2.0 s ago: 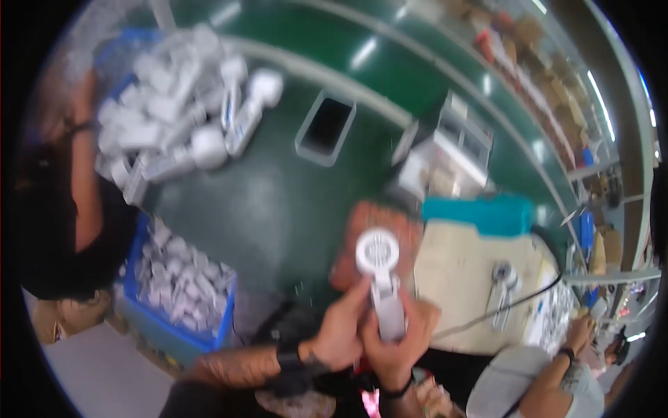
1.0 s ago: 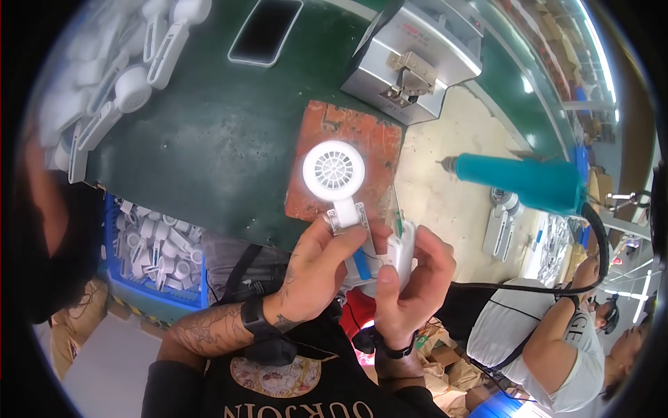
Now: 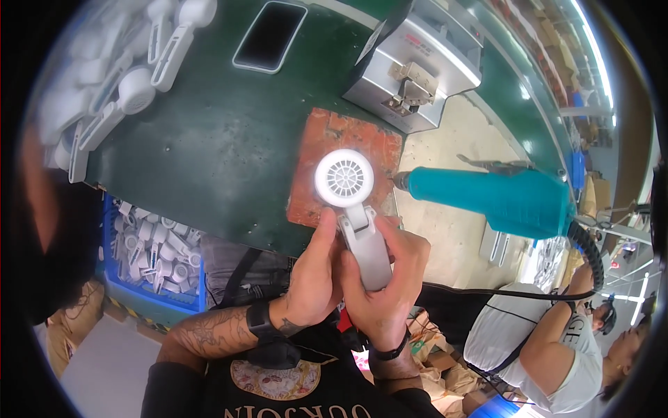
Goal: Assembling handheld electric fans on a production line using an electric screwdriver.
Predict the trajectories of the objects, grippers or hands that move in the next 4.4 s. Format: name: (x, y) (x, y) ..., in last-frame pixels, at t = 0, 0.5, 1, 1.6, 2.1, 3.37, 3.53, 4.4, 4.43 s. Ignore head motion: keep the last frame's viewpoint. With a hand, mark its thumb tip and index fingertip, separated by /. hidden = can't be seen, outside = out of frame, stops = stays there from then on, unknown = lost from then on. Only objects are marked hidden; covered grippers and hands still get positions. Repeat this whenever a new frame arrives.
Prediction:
white handheld fan: (356, 216) (351, 218) (315, 202) (298, 212) (288, 229) (329, 173) (363, 183) (390, 166) (390, 166)
teal electric screwdriver: (493, 198) (493, 198) (493, 198) (493, 198) (493, 198) (480, 177) (494, 231) (514, 85) (512, 83)
left hand: (322, 208)/(380, 212) (354, 226)/(374, 213) (313, 204)/(342, 190) (279, 237)/(319, 198) (286, 264)/(315, 221) (326, 196)/(321, 162) (351, 205)/(364, 170) (379, 183)/(393, 150) (379, 183)/(393, 148)
right hand: (353, 256)/(382, 221) (347, 259)/(377, 227) (317, 280)/(342, 256) (315, 293)/(334, 260) (309, 299)/(336, 271) (469, 198)/(480, 142) (499, 250)/(489, 188) (502, 57)/(471, 45) (496, 54)/(467, 45)

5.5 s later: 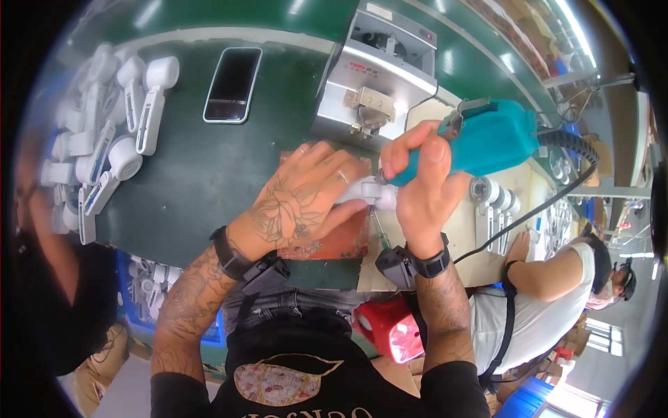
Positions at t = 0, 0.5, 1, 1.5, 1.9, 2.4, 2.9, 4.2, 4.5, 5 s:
white handheld fan: (367, 191) (367, 191) (371, 191) (367, 192) (359, 197) (89, 104) hidden hidden hidden hidden
teal electric screwdriver: (470, 146) (474, 89) (495, 165) (475, 181) (463, 179) (480, 291) (467, 293) (506, 131) (452, 76) (481, 148)
white handheld fan: (483, 207) (483, 207) (483, 207) (483, 207) (483, 207) (483, 207) (483, 207) (368, 187) stops
left hand: (355, 204)/(363, 168) (353, 206)/(361, 170) (354, 201)/(364, 170) (353, 201)/(362, 171) (354, 209)/(365, 176) (93, 136)/(85, 116) (398, 170)/(401, 150) (358, 194)/(363, 169) (354, 210)/(366, 173) (355, 206)/(363, 170)
right hand: (442, 135)/(411, 140) (445, 68)/(415, 66) (483, 157)/(436, 135) (451, 182)/(418, 167) (441, 178)/(415, 169) (480, 318)/(453, 272) (460, 315)/(440, 264) (507, 115)/(454, 91) (428, 59)/(403, 62) (462, 133)/(427, 120)

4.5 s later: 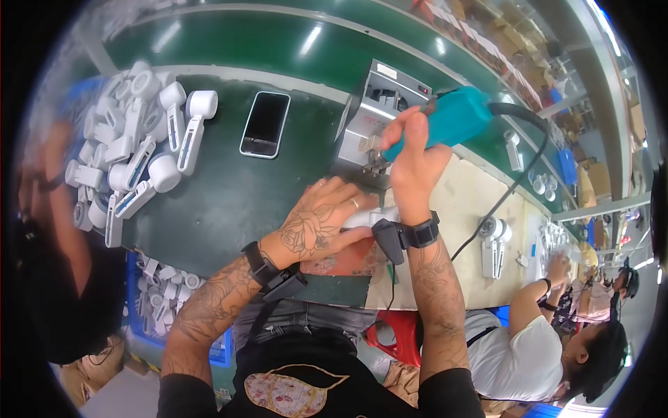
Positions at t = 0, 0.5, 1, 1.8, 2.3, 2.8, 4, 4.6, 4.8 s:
teal electric screwdriver: (440, 122) (463, 178) (451, 173) (440, 129) (462, 202) (449, 193) (462, 296) (486, 322) (484, 319)
white handheld fan: hidden hidden hidden hidden hidden hidden (517, 244) (486, 234) (478, 227)
white handheld fan: hidden hidden hidden hidden hidden hidden (530, 258) (530, 258) (511, 249)
left hand: (364, 233)/(374, 203) (365, 231)/(371, 201) (366, 229)/(373, 198) (362, 222)/(371, 201) (360, 225)/(368, 200) (357, 223)/(365, 202) (435, 214)/(437, 196) (479, 278)/(490, 264) (464, 268)/(475, 257)
right hand: (420, 113)/(402, 115) (444, 166)/(421, 159) (426, 166)/(406, 175) (421, 121)/(401, 129) (445, 193)/(418, 182) (422, 191)/(405, 190) (434, 296)/(437, 276) (467, 326)/(461, 299) (467, 328)/(458, 297)

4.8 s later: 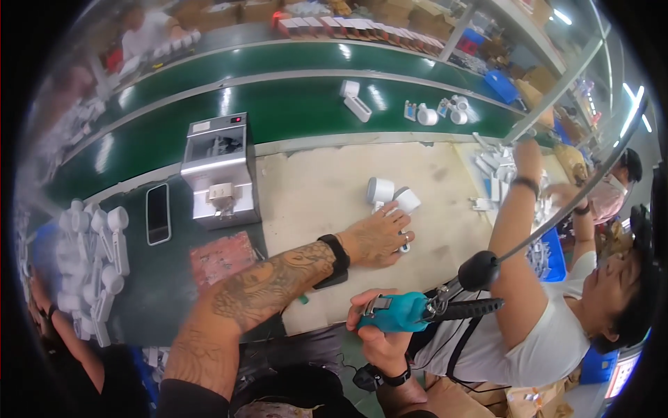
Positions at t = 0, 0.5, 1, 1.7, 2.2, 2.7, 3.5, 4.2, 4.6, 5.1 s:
teal electric screwdriver: (395, 312) (376, 305) (372, 298) (322, 287) (322, 287) (322, 287) (363, 269) (335, 242) (252, 209) (222, 158)
white handheld fan: (383, 206) (342, 214) (327, 214) (357, 209) (429, 206) (413, 206) stops
white handheld fan: (405, 214) (351, 221) (351, 221) (351, 221) (351, 221) (351, 221) (323, 228) (236, 261) (239, 270) (233, 260)
left hand: (399, 253)/(407, 236) (356, 224)/(338, 212) (339, 217)/(322, 213) (352, 220)/(349, 218) (320, 218)/(336, 221) (318, 245)/(321, 236) (331, 235)/(316, 221) (259, 271)/(251, 254) (250, 273)/(246, 257) (250, 275)/(246, 245)
right hand: (359, 333)/(360, 296) (338, 326)/(342, 292) (338, 318)/(340, 286) (361, 292)/(368, 254) (415, 217)/(440, 204) (291, 309)/(311, 256) (346, 285)/(348, 239) (336, 244)/(319, 233) (254, 211)/(242, 188) (202, 159)/(212, 169)

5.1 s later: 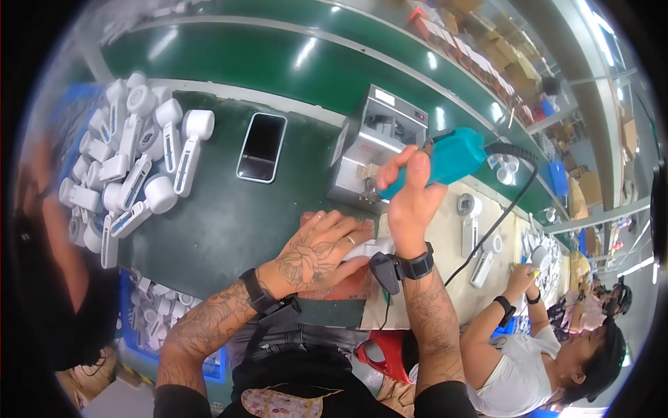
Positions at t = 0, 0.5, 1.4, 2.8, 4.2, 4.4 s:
teal electric screwdriver: (436, 163) (456, 222) (442, 167) (465, 237) (461, 236) (467, 233)
white handheld fan: (369, 250) (368, 251) (366, 249) (373, 249) (129, 198) (101, 189)
left hand: (360, 263)/(370, 234) (358, 264)/(366, 234) (357, 265)/(364, 231) (358, 261)/(365, 237) (124, 190)/(158, 199) (89, 182)/(118, 190)
right hand: (422, 151)/(400, 155) (449, 219)/(416, 203) (426, 153)/(408, 151) (460, 233)/(428, 223) (460, 231)/(445, 212) (465, 228)/(449, 208)

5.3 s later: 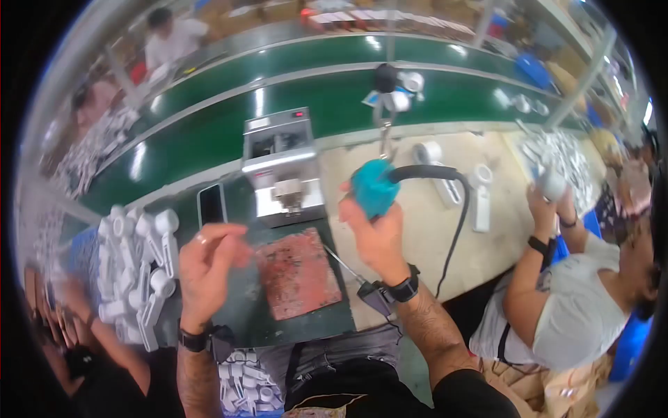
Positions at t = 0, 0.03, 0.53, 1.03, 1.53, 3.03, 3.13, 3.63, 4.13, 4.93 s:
teal electric screwdriver: (373, 188) (388, 196) (466, 299) (450, 266) (414, 267) (344, 201) (343, 204) (342, 201) (314, 160) (350, 227)
white handheld fan: (438, 173) (438, 173) (449, 182) (360, 246) (328, 265) (329, 261) stops
left hand: (234, 240)/(245, 237) (263, 229)/(272, 226) (461, 199)/(456, 183) (349, 263)/(350, 237) (324, 277)/(322, 257) (326, 275)/(320, 247) (326, 276)/(320, 250) (325, 274)/(317, 241) (324, 277)/(318, 248) (317, 272)/(317, 247)
right hand: (347, 206)/(351, 192) (359, 213)/(363, 198) (438, 310)/(435, 280) (413, 281)/(418, 253) (396, 285)/(384, 250) (314, 208)/(321, 198) (315, 212)/(322, 202) (314, 209)/(319, 216) (287, 163)/(290, 168) (324, 238)/(327, 227)

